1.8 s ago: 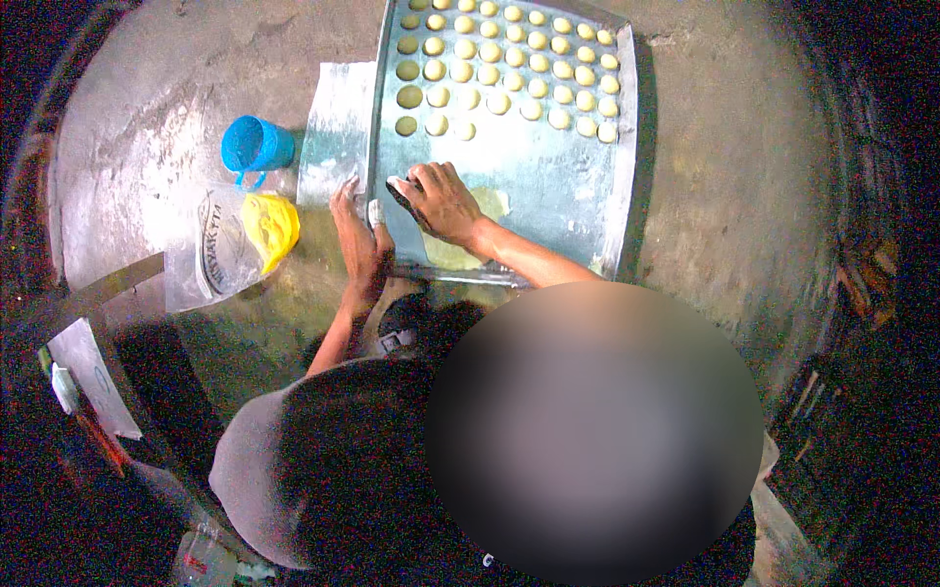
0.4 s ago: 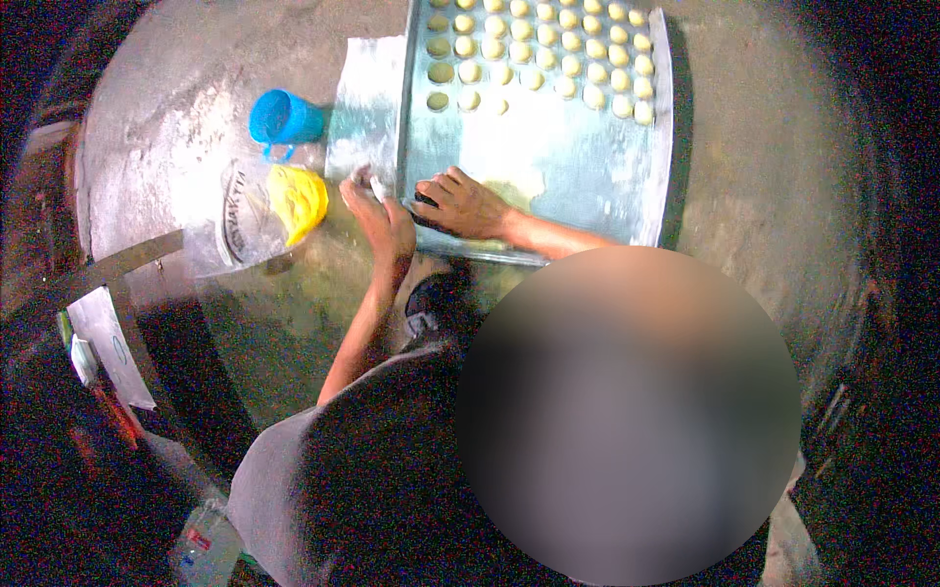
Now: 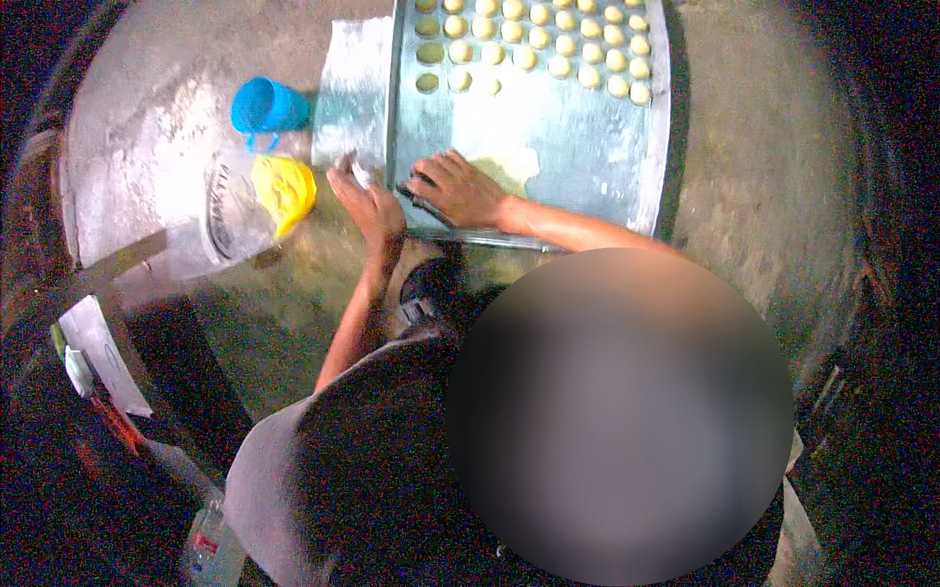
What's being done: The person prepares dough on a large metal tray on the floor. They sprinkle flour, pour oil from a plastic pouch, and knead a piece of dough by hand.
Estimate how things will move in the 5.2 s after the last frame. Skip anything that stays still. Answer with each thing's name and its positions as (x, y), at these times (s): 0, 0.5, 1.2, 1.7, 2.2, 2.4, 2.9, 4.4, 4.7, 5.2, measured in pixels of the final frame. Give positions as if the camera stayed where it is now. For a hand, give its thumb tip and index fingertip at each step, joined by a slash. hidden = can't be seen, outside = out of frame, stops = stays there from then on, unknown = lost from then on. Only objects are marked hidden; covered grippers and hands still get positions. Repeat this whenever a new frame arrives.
flat piece of pale yellow dough: (495, 186) (495, 186) (495, 186) (495, 186) (495, 186) (488, 192) (487, 198) (533, 179) (539, 170) (539, 170)
left hand: (368, 181)/(344, 155) (369, 172)/(350, 151) (367, 170)/(355, 152) (371, 177)/(359, 152) (374, 171)/(368, 149) (376, 171)/(371, 149) (375, 173)/(371, 148) (381, 177)/(375, 148) (378, 167)/(374, 150) (372, 162)/(370, 151)
right hand: (426, 207)/(406, 192) (432, 198)/(419, 179) (487, 137)/(484, 120) (442, 136)/(433, 117) (494, 187)/(488, 160) (495, 175)/(492, 146) (496, 177)/(498, 157) (547, 146)/(550, 126) (491, 148)/(479, 134) (485, 141)/(478, 116)

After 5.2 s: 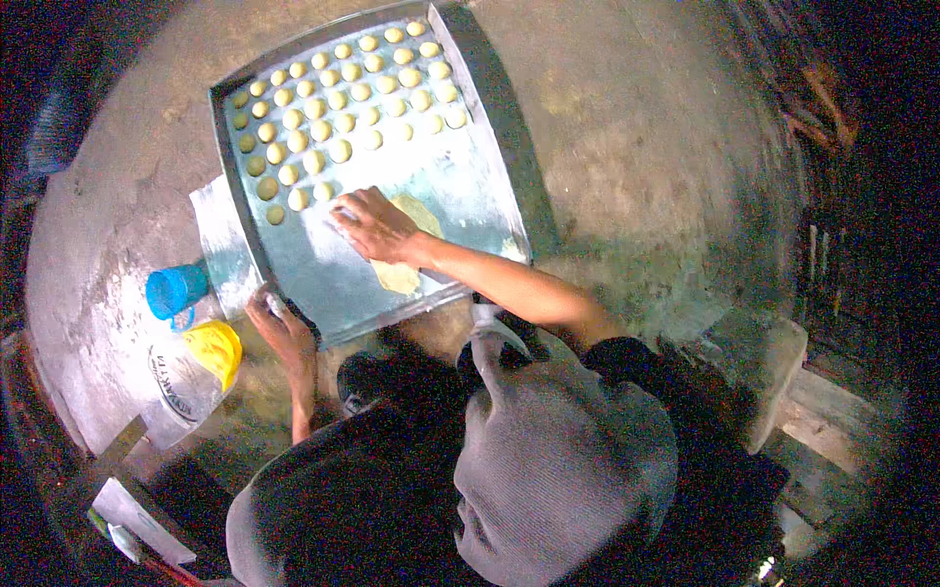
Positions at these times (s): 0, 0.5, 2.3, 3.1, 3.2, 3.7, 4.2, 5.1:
right hand: (353, 234)/(336, 216) (344, 238)/(326, 221) (470, 252)/(486, 204) (481, 275)/(487, 229) (459, 293)/(458, 239) (363, 300)/(340, 268) (494, 252)/(472, 232) (497, 237)/(499, 223)

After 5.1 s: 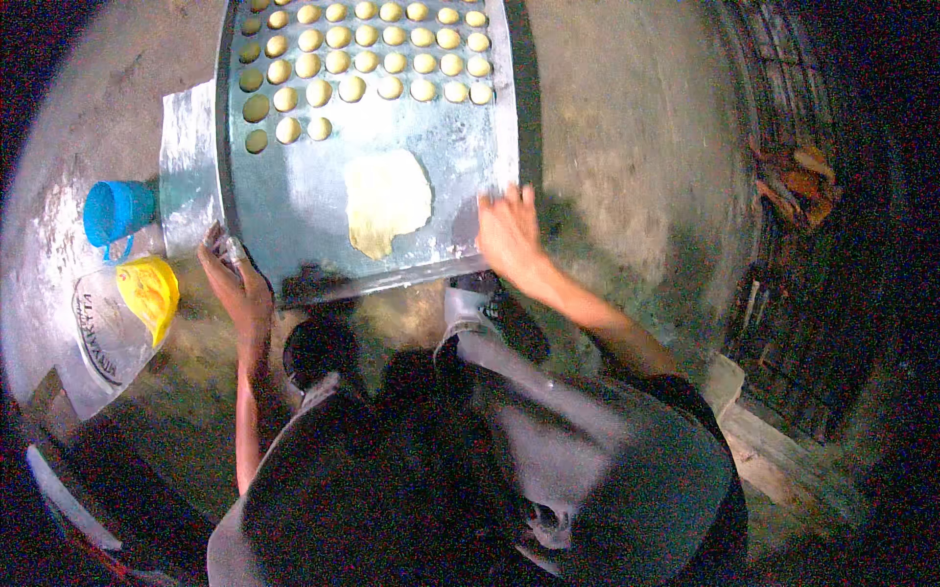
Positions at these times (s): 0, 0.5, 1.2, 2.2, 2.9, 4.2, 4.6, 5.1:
left hand: (235, 255)/(217, 228) (239, 244)/(218, 218) (233, 241)/(217, 221) (236, 239)/(222, 218) (239, 245)/(224, 219) (234, 249)/(222, 223) (231, 247)/(223, 220) (216, 250)/(208, 226)
right hand: (482, 223)/(485, 208) (497, 241)/(477, 203) (441, 268)/(453, 209) (475, 228)/(490, 239) (323, 264)/(308, 258) (333, 272)/(318, 261) (324, 240)/(294, 224) (326, 266)/(312, 260)

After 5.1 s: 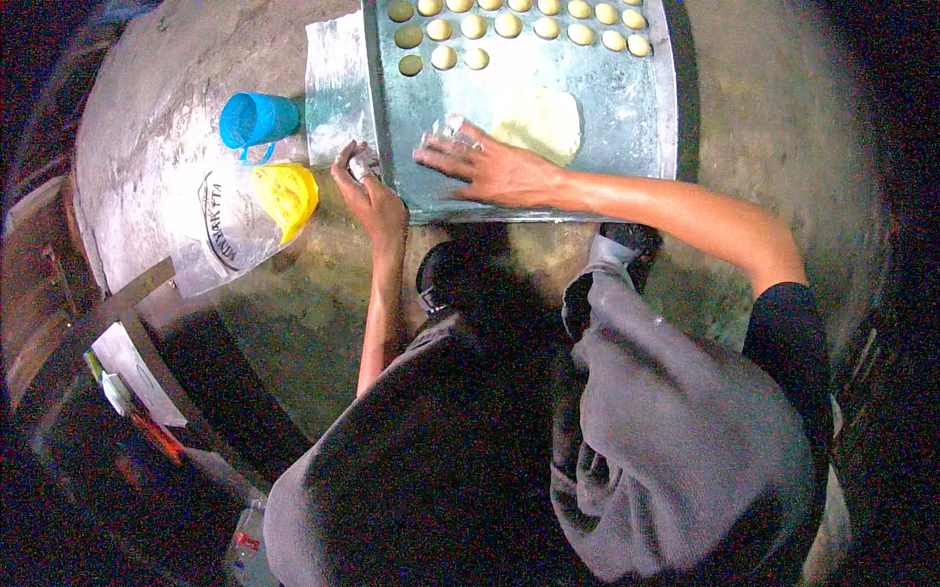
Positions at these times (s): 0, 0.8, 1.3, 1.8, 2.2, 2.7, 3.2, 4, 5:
left hand: (359, 166)/(353, 144) (368, 193)/(366, 177) (367, 198)/(366, 179) (375, 195)/(370, 177) (371, 195)/(369, 177) (373, 199)/(366, 183) (372, 202)/(365, 180) (356, 194)/(345, 177) (366, 175)/(369, 159)
right hand: (473, 195)/(458, 188) (438, 203)/(419, 189) (444, 206)/(426, 199) (447, 199)/(430, 189) (438, 180)/(415, 165) (439, 209)/(418, 196) (451, 187)/(428, 170) (446, 177)/(422, 168) (541, 132)/(534, 95)

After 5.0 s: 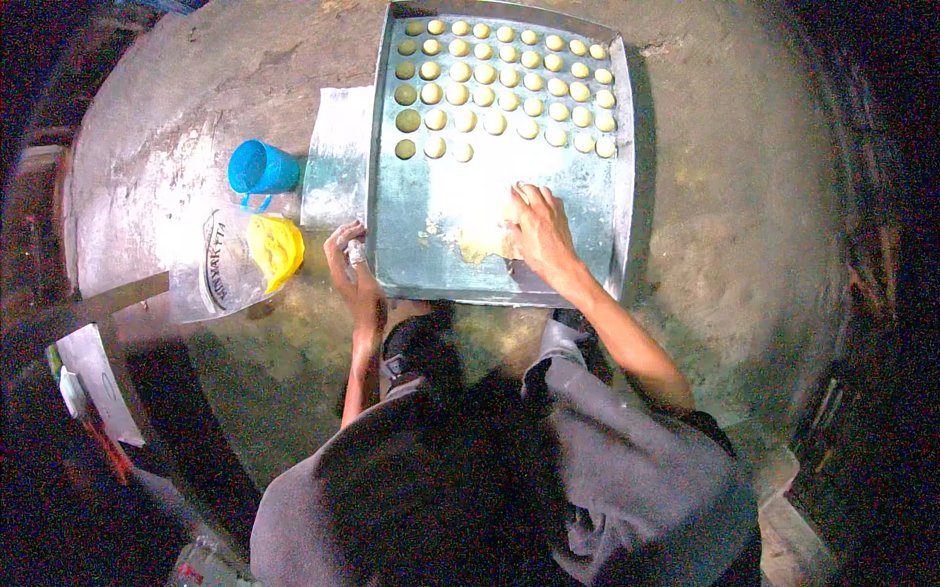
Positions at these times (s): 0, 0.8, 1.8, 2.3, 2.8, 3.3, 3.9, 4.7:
flat piece of pale yellow dough: (492, 225) (509, 224) (509, 215) (411, 238) (428, 231) (428, 231) (423, 239) (476, 233)
right hand: (511, 222)/(509, 187) (541, 212)/(537, 192) (509, 212)/(511, 189) (411, 204)/(394, 176) (394, 215)/(379, 191) (392, 212)/(382, 189) (433, 225)/(422, 201) (506, 203)/(505, 179)

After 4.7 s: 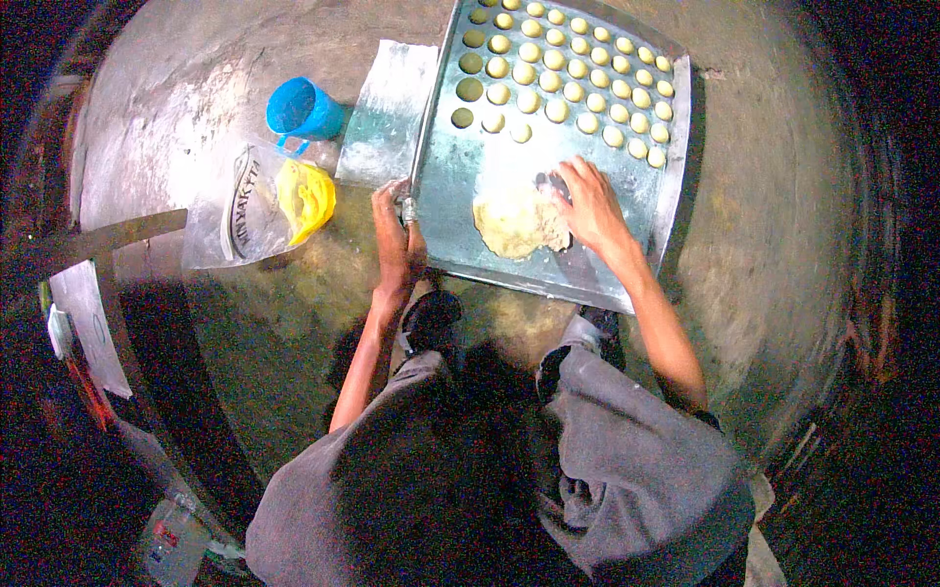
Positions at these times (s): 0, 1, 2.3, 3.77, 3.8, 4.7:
flat piece of pale yellow dough: (521, 217) (543, 220) stops
right hand: (554, 192)/(557, 168) (440, 168)/(420, 147) (448, 145)/(424, 135) (432, 180)/(421, 155) (436, 181)/(423, 157) (452, 213)/(435, 190)

